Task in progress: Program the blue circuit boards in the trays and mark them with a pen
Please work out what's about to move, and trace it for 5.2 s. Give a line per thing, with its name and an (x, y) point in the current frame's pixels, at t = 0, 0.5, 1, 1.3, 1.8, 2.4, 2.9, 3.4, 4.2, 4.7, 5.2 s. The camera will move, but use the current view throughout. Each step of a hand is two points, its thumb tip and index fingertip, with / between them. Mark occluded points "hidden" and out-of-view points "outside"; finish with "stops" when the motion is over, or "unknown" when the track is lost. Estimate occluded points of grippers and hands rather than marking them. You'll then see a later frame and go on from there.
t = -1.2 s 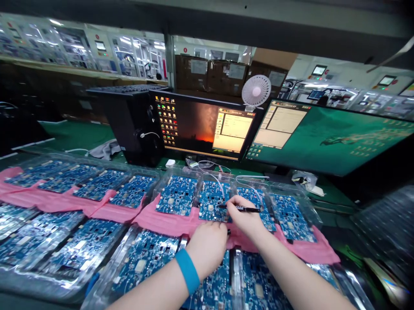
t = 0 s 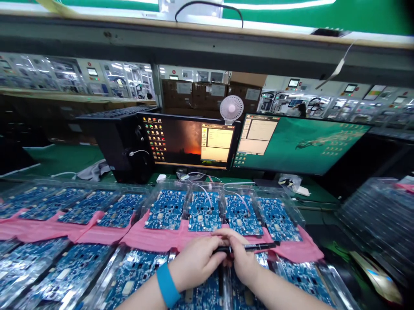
black marker pen: (249, 247) (223, 248) (221, 249) (224, 253) (224, 255) (228, 255) (229, 255) (227, 255) (339, 258) (341, 255) (343, 251)
white programming cable: (206, 192) (206, 192) (205, 192) (207, 192) (192, 186) (174, 185) (176, 185) (177, 187) (176, 183) stops
left hand: (223, 254)/(227, 254) (204, 216)/(204, 218) (210, 209)/(207, 212) (211, 210)/(208, 211) (195, 200)/(193, 204) (173, 206)/(168, 211) (173, 206)/(169, 212) (176, 208)/(170, 212) (265, 292)/(254, 280) (267, 307)/(261, 304) (269, 297)/(264, 294)
right hand: (228, 233)/(213, 236) (216, 245)/(207, 234) (215, 252)/(209, 239) (217, 253)/(210, 243) (217, 254)/(210, 236) (219, 256)/(211, 235) (219, 256)/(211, 235) (219, 257)/(210, 234) (327, 251)/(325, 241) unknown

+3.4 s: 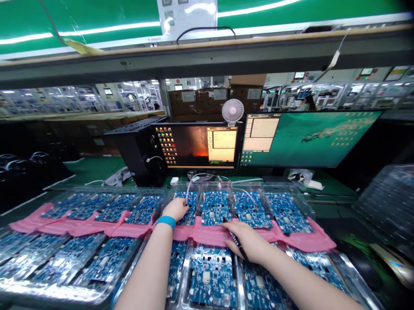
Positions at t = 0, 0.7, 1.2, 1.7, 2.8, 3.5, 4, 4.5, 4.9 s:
black marker pen: (237, 243) (353, 248) (354, 244) (355, 240) hidden (345, 248) (345, 248) (342, 247) (342, 243)
left hand: (190, 205)/(184, 209) (274, 275)/(264, 265) (279, 291)/(273, 289) (280, 282)/(276, 280) (272, 271)/(270, 264) stops
right hand: (230, 244)/(221, 226) (340, 241)/(338, 232) unknown

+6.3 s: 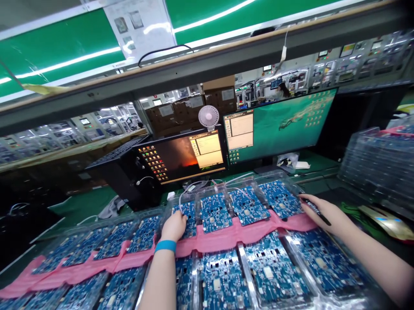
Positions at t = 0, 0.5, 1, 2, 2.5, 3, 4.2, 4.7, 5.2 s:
black marker pen: (316, 209) (316, 210) (317, 211) (328, 216) (332, 218) (327, 201) (268, 213) (277, 199) (270, 210)
left hand: (185, 216)/(183, 220) (186, 216)/(183, 221) (185, 216)/(183, 221) (243, 225)/(239, 220) (287, 267)/(279, 257) (286, 264)/(280, 255) (260, 222)/(256, 231) (258, 221)/(255, 225) (261, 230)/(260, 231)

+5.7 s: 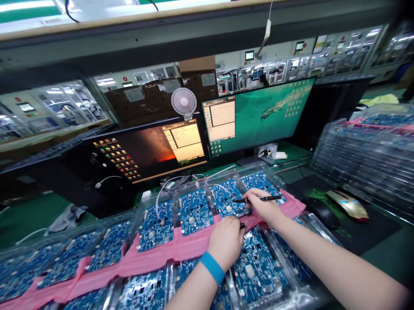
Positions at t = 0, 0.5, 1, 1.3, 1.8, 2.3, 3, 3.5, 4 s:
black marker pen: (259, 199) (255, 199) (254, 207) (253, 210) (224, 195) (228, 196) (217, 195) (219, 194) (222, 193)
white programming cable: (221, 187) (221, 187) (221, 187) (221, 187) (221, 187) (220, 186) (242, 187) (247, 206) (249, 206)
left hand: (243, 229)/(242, 229) (234, 214)/(232, 212) (240, 223)/(241, 224) (241, 225)/(242, 221) (228, 216)/(226, 213) (229, 220)/(226, 216) (228, 215)/(224, 215) (230, 214)/(225, 214) (232, 215)/(226, 213)
right hand: (247, 195)/(242, 200) (247, 193)/(246, 201) (240, 205)/(232, 210) (238, 208)/(229, 215) (238, 201)/(235, 195) (233, 197)/(236, 197) (247, 204)/(251, 210) (264, 250)/(270, 257) (264, 250)/(270, 257)

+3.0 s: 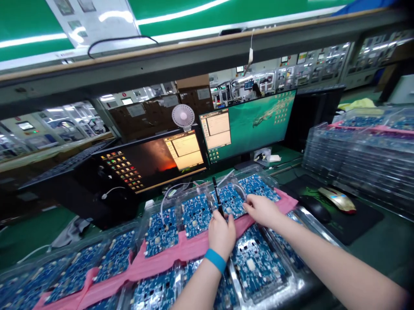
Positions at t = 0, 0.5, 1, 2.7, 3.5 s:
white programming cable: (240, 189) (245, 205) (247, 206) (240, 206) (240, 206)
right hand: (245, 204)/(249, 210) (263, 244)/(269, 250) (264, 244)/(269, 251) (311, 198)/(312, 197) unknown

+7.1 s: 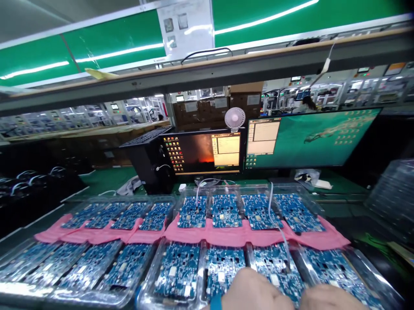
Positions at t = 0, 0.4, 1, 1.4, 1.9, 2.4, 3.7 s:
black marker pen: hidden outside (200, 213) (201, 215) (217, 208) (220, 213) (191, 270)
left hand: outside outside (199, 238)/(203, 232) (201, 238)/(204, 235) (202, 231)/(202, 231) (199, 225)/(201, 224) (201, 206)/(197, 209)

